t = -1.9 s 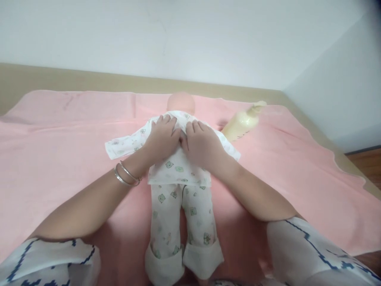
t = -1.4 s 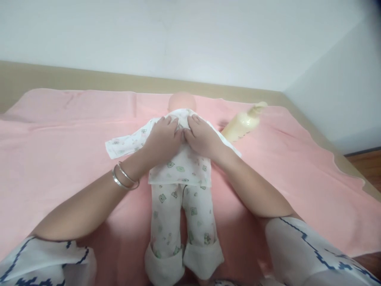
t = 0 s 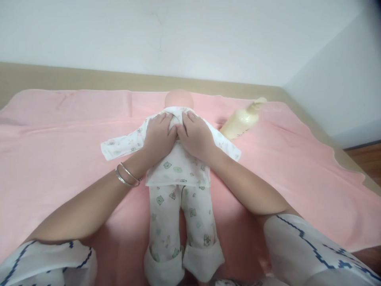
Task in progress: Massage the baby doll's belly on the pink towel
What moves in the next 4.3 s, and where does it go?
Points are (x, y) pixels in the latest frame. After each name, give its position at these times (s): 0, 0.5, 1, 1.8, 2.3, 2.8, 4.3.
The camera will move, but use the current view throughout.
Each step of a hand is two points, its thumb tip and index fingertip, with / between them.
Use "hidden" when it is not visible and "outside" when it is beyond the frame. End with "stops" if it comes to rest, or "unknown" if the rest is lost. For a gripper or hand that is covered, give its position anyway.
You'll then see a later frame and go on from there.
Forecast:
left hand: (174, 125)/(176, 122) (174, 125)/(176, 121) (173, 127)/(176, 132) (173, 126)/(175, 125) (174, 128)/(173, 124) (173, 125)/(174, 129) (173, 123)/(171, 117)
right hand: (180, 124)/(180, 118) (180, 123)/(183, 116) (179, 130)/(186, 115) (179, 132)/(185, 116) (184, 123)/(187, 121) (181, 132)/(189, 118) (180, 130)/(181, 106)

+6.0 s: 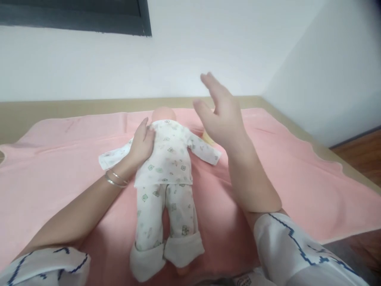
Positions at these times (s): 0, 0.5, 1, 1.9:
left hand: (153, 126)/(149, 118) (191, 91)/(201, 103) (198, 89)/(220, 89) (124, 90)/(150, 94)
right hand: (196, 98)/(194, 70) (222, 86)/(225, 74) (202, 96)/(199, 106) (203, 108)/(208, 117)

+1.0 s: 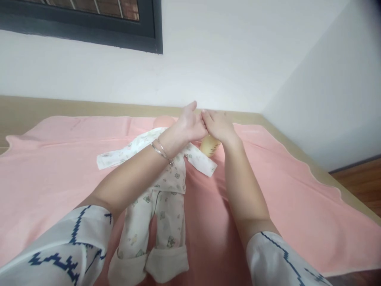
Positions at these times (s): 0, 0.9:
left hand: (198, 103)/(219, 106) (130, 98)/(154, 104)
right hand: (202, 109)/(199, 118) (202, 121)/(207, 129)

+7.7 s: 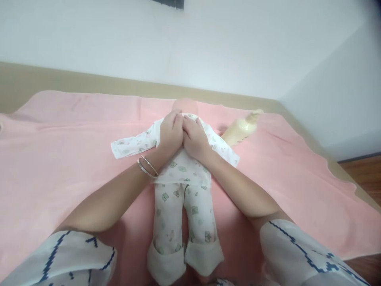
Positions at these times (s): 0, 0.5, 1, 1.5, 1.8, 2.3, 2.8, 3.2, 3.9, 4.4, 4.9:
left hand: (178, 115)/(185, 112) (178, 126)/(185, 119) (175, 127)/(179, 121) (174, 126)/(178, 120) (174, 127)/(178, 120) (170, 124)/(177, 121) (172, 119)/(178, 127) (172, 119)/(178, 128) (173, 120)/(178, 126) (173, 123)/(179, 123) (172, 123)/(178, 121)

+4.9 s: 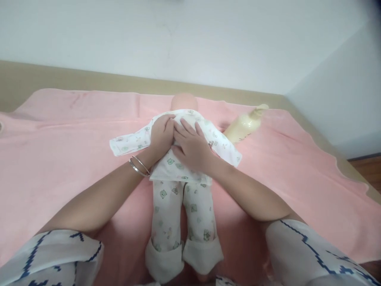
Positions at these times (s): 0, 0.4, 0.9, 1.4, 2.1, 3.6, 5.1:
left hand: (171, 120)/(177, 119) (175, 124)/(175, 117) (179, 134)/(180, 139) (177, 126)/(179, 127) (179, 126)/(179, 132) (179, 124)/(178, 122) (181, 128)/(181, 122)
right hand: (175, 145)/(169, 129) (185, 127)/(191, 113) (185, 128)/(192, 117) (187, 133)/(189, 124) (188, 129)/(190, 123) (188, 126)/(187, 121) (186, 129)/(187, 119)

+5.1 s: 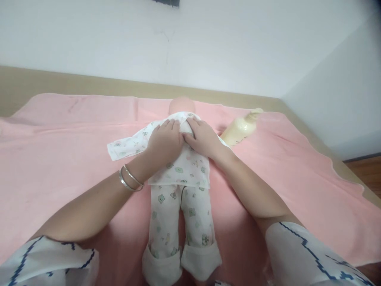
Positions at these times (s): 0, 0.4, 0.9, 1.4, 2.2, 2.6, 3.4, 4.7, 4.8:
left hand: (179, 132)/(179, 126) (178, 128)/(177, 133) (178, 127)/(177, 131) (177, 130)/(181, 124) (179, 129)/(180, 126) (180, 126)/(179, 125) (178, 126)/(174, 121) (178, 131)/(178, 130) (178, 134)/(179, 135)
right hand: (184, 133)/(184, 123) (182, 138)/(178, 125) (181, 135)/(180, 123) (186, 130)/(186, 125) (186, 129)/(186, 120) (186, 131)/(184, 129) (185, 129)/(186, 119) (186, 138)/(180, 131) (187, 135)/(180, 128)

